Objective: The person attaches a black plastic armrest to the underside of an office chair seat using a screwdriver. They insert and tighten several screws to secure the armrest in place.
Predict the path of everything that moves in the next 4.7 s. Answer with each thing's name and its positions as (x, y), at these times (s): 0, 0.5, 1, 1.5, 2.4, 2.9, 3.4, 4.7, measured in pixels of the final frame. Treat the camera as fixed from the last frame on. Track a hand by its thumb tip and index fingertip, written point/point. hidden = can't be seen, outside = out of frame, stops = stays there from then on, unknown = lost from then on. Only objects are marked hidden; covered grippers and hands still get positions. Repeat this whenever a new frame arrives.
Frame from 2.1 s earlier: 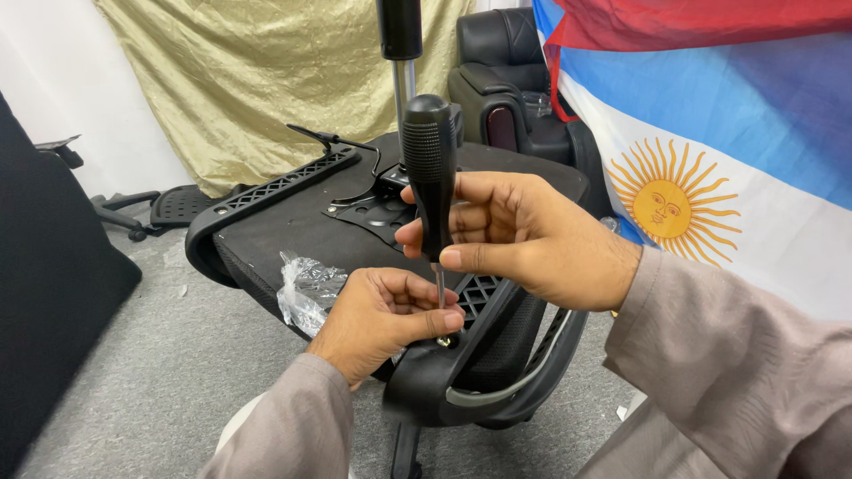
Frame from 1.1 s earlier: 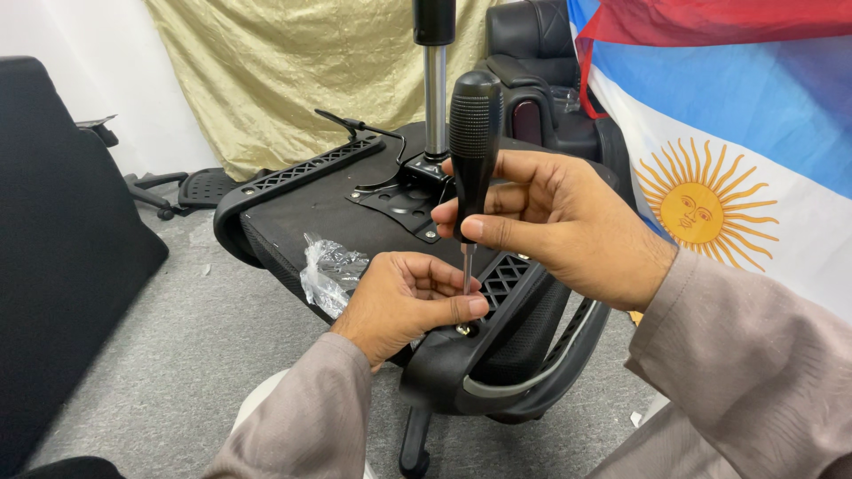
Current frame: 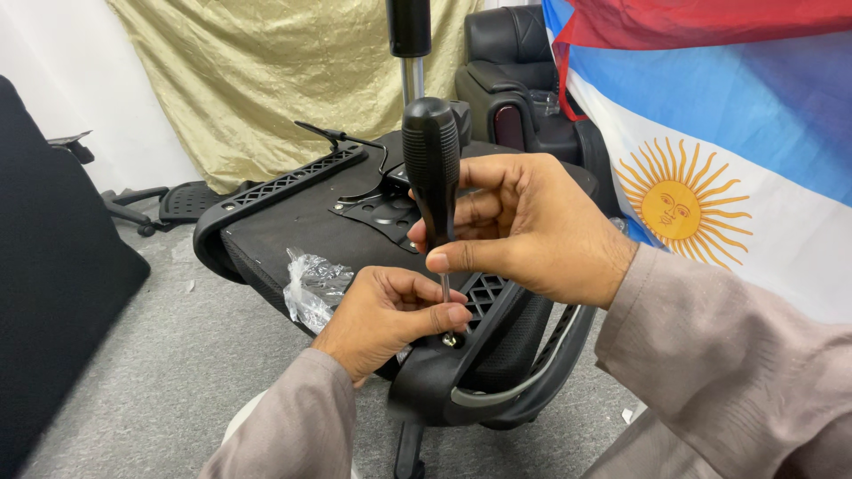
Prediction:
black-handled screwdriver: (435, 202) (423, 198) (456, 182) (455, 188) (452, 196) (453, 193) (451, 189) (457, 194)
left hand: (461, 311)/(462, 306) (463, 312)/(456, 302) (448, 290)/(457, 281) (453, 303)/(453, 294) (456, 309)/(452, 300) stops
right hand: (438, 263)/(417, 205) (441, 256)/(392, 198) (461, 230)/(425, 182) (454, 239)/(427, 191) (447, 255)/(428, 224) (438, 250)/(432, 203) (454, 242)/(431, 194) (443, 251)/(448, 192)

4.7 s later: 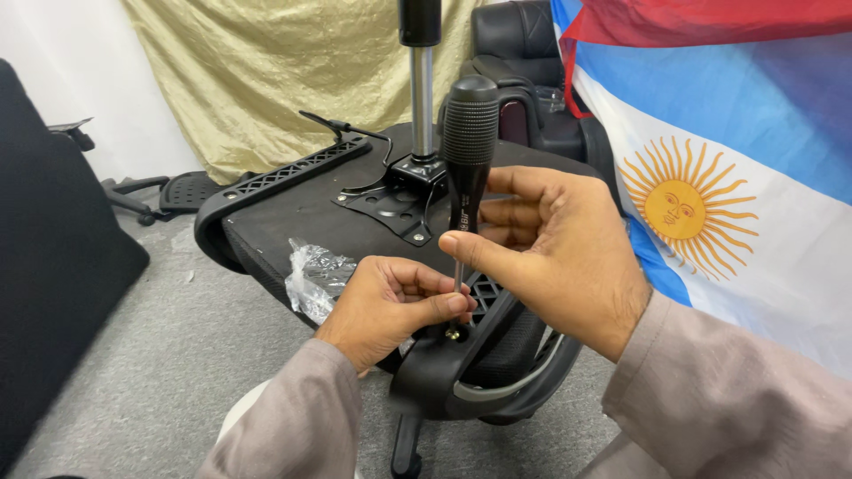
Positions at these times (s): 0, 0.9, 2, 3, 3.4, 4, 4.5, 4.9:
black-handled screwdriver: (466, 186) (461, 186) (451, 191) (445, 191) (443, 190) (446, 191) (452, 185) (465, 189)
left hand: (460, 302)/(463, 296) (464, 308)/(464, 297) (466, 306)/(463, 303) (467, 306)/(458, 300) (468, 305)/(463, 294) (466, 303)/(459, 297) (451, 284)/(453, 300) (462, 304)/(459, 298)
right hand: (452, 244)/(457, 184) (464, 243)/(434, 198) (459, 252)/(424, 212) (457, 251)/(421, 217) (453, 250)/(424, 221) (452, 254)/(420, 220) (453, 240)/(428, 204) (460, 256)/(437, 224)

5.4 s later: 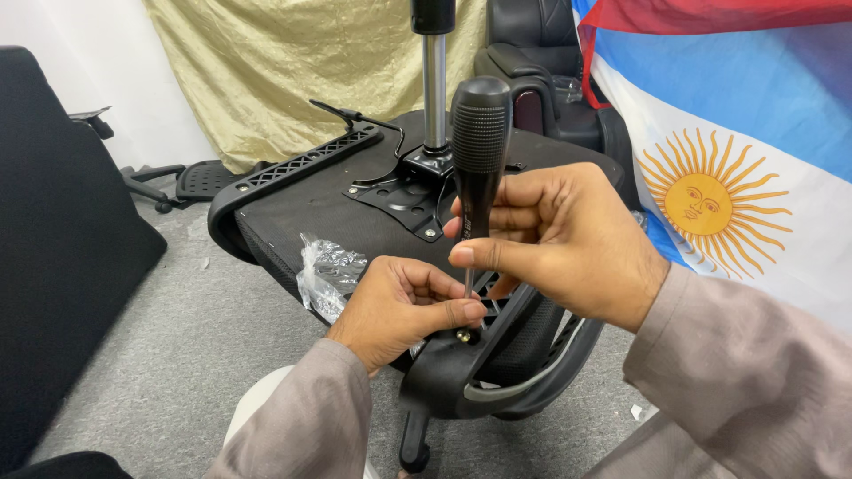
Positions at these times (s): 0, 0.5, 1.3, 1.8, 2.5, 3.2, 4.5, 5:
black-handled screwdriver: (478, 188) (482, 179) (468, 173) (472, 172) (468, 172) (470, 180) (558, 122) (550, 122)
left hand: (477, 311)/(472, 304) (477, 304)/(475, 301) (475, 301)/(473, 295) (473, 300)/(472, 291) (472, 300)/(468, 291) (474, 300)/(469, 295) (539, 234)/(539, 225) (540, 235)/(537, 229)
right hand: (463, 255)/(449, 219) (457, 241)/(454, 204) (469, 248)/(448, 201) (474, 247)/(450, 209) (472, 242)/(442, 200) (462, 245)/(445, 192) (564, 165)/(534, 103) (555, 156)/(526, 107)

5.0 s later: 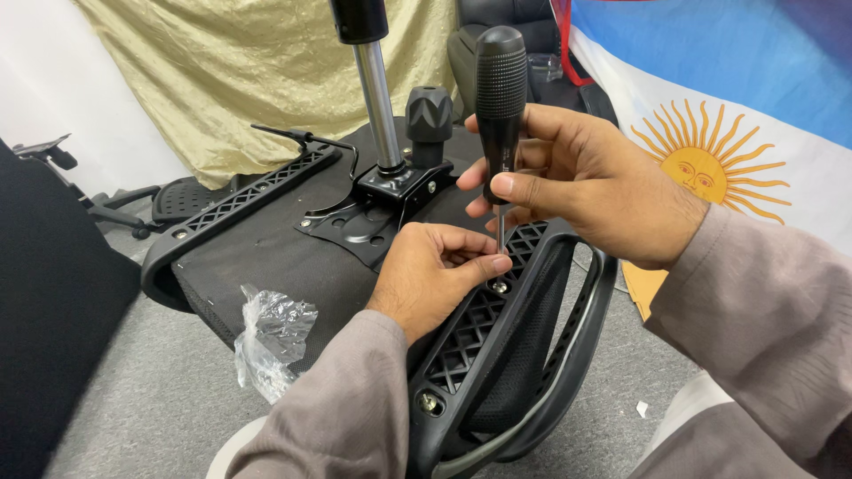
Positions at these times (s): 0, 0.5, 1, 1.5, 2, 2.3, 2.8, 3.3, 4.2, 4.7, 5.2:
black-handled screwdriver: (501, 140) (505, 141) (509, 138) (493, 142) (518, 138) (513, 138) (506, 142) (496, 144) (504, 143) (501, 144) (496, 149)
left hand: (504, 265)/(502, 256) (510, 269)/(511, 253) (512, 269)/(511, 256) (516, 275)/(512, 261) (515, 266)/(519, 257) (513, 256)/(518, 246) (513, 263)/(516, 249) (508, 261)/(517, 252) (509, 263)/(515, 256) (506, 263)/(510, 259) (510, 269)/(509, 261)
right hand: (505, 185)/(469, 127) (500, 205)/(484, 162) (506, 194)/(476, 143) (482, 206)/(474, 154) (500, 184)/(480, 147) (501, 180)/(481, 150) (492, 202)/(480, 153) (499, 188)/(480, 161) (495, 200)/(485, 161) (508, 193)/(474, 158) (500, 203)/(477, 171)

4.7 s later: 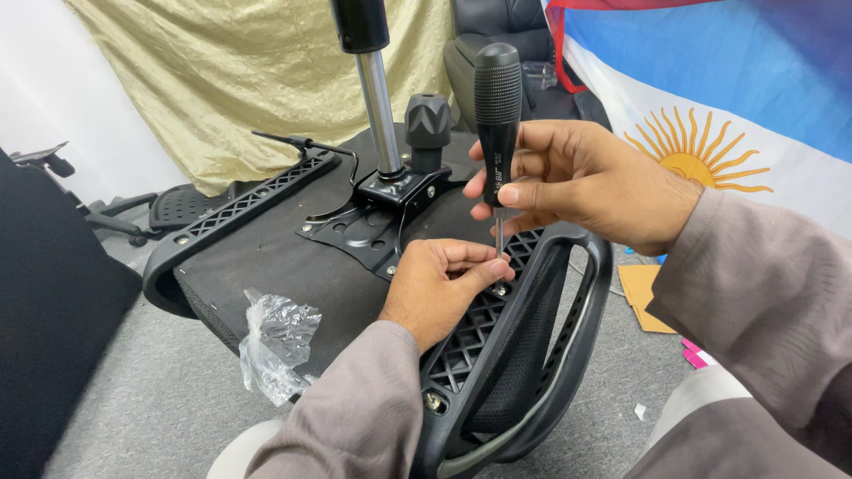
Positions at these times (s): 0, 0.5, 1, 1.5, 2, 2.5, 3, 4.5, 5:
right hand: (505, 197)/(472, 164) (497, 207)/(475, 176) (506, 196)/(485, 164) (498, 213)/(490, 184) (495, 210)/(483, 175) (497, 199)/(477, 169) (487, 198)/(467, 161) (495, 195)/(467, 164) (495, 195)/(461, 159)

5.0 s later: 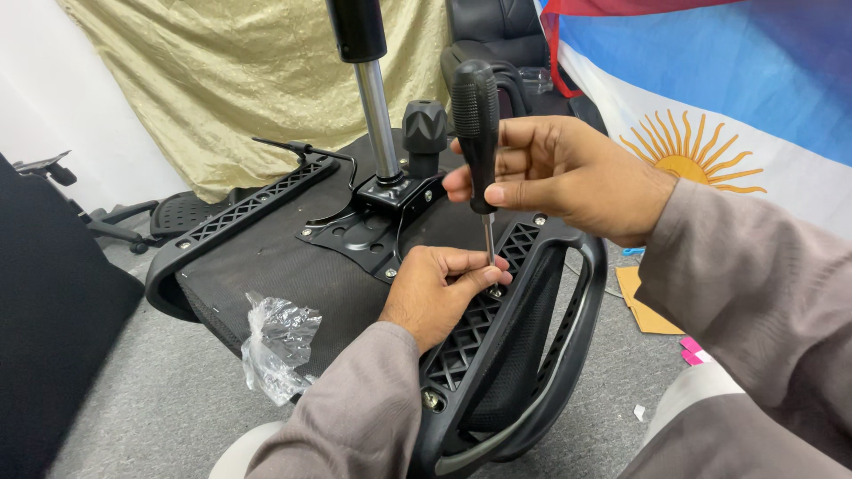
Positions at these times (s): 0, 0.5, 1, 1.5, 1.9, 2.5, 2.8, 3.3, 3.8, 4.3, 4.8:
black-handled screwdriver: (481, 161) (480, 161) (486, 159) (482, 161) (482, 162) (490, 160) (470, 162) (497, 162) (499, 162) (503, 163) (490, 166)
right hand: (488, 197)/(455, 162) (480, 199)/(465, 151) (489, 204)/(475, 144) (492, 198)/(464, 167) (493, 197)/(461, 163) (491, 196)/(470, 168) (477, 197)/(456, 156) (498, 202)/(474, 159) (498, 204)/(467, 158) (500, 208)/(478, 175) (481, 218)/(464, 182)

